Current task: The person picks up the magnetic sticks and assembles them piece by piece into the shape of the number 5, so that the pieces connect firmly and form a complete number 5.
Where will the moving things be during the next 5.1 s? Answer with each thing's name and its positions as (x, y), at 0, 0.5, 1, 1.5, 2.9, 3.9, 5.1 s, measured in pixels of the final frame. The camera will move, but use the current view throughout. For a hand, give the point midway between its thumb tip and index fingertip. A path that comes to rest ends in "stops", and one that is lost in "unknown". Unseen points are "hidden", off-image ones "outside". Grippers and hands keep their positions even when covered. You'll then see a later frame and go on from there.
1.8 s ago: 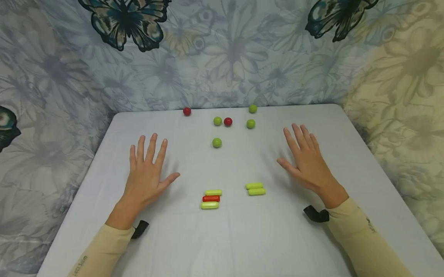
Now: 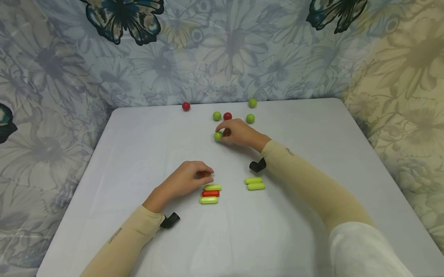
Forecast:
green magnetic ball: (218, 136) (236, 137) (240, 143) stops
lime green magnetic stick: (213, 188) (213, 188) (213, 187) (213, 187) (220, 146) (228, 145) (227, 144)
left hand: (219, 178) (218, 184) (218, 188) (218, 188) (224, 147) (233, 144) (225, 127)
right hand: (224, 136) (241, 138) (246, 143) stops

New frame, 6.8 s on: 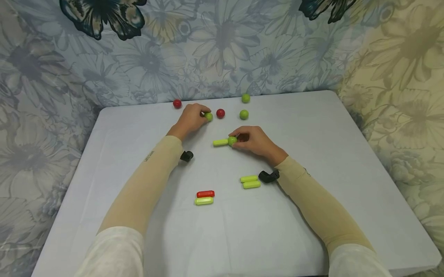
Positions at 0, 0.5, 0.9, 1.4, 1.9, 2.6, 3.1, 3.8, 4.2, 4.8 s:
green magnetic ball: (209, 117) (207, 116) (206, 125) (206, 136) (207, 143) stops
left hand: (215, 115) (216, 116) (215, 125) (215, 137) (217, 145) (214, 142) stops
right hand: (237, 141) (237, 141) (237, 142) (237, 142) (237, 141) (237, 141) (241, 137) (256, 177) (255, 178) (251, 180)

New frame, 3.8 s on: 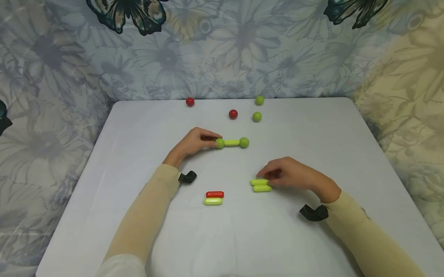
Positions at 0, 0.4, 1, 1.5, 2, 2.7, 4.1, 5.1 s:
lime green magnetic stick: (259, 182) (257, 181) (257, 182) (255, 175) (242, 162) (224, 155) stops
right hand: (269, 181) (268, 182) (264, 183) (261, 176) (248, 165) (231, 156) (231, 153) (267, 113)

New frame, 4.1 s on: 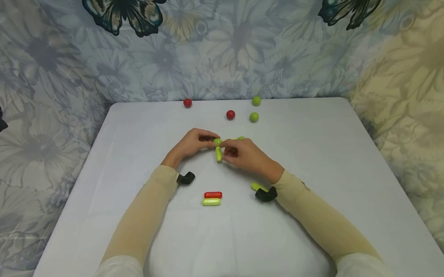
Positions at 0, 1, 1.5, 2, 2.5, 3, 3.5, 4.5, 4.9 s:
green magnetic ball: (254, 117) (254, 117) (252, 117) (252, 119) (255, 120) (251, 128) (245, 134) (230, 151) (225, 167)
right hand: (229, 153) (264, 113) (260, 117) (259, 118) (263, 120) (259, 128) (253, 133) (237, 153) (232, 168)

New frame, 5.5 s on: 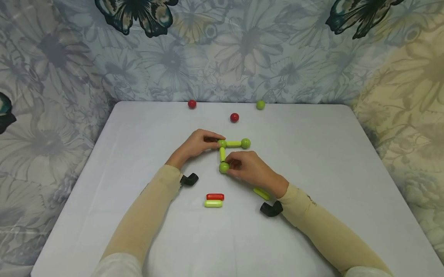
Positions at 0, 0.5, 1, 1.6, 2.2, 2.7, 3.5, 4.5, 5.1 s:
lime green magnetic stick: (262, 194) (262, 194) (262, 194) (262, 194) (262, 194) (262, 194) (263, 191) (246, 156) (237, 160)
left hand: (228, 142) (228, 142) (229, 142) (228, 143) (228, 139) (231, 149) (233, 162) stops
right hand: (231, 170) (231, 169) (237, 162) (263, 126) (270, 156) (271, 182) (269, 195) (252, 160) (243, 162)

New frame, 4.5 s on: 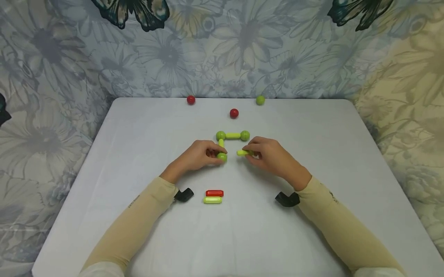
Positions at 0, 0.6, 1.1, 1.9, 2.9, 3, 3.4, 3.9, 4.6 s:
green magnetic ball: (260, 100) (260, 100) (260, 100) (260, 100) (260, 100) (261, 100) (259, 101) (261, 105) (263, 131)
lime green magnetic stick: (245, 153) (236, 157) (235, 158) (234, 158) (235, 157) (235, 157) (235, 157) (235, 157) (232, 154)
right hand: (251, 156) (242, 159) (242, 160) (242, 158) (271, 97) (269, 98) (265, 100) (266, 104) (269, 132)

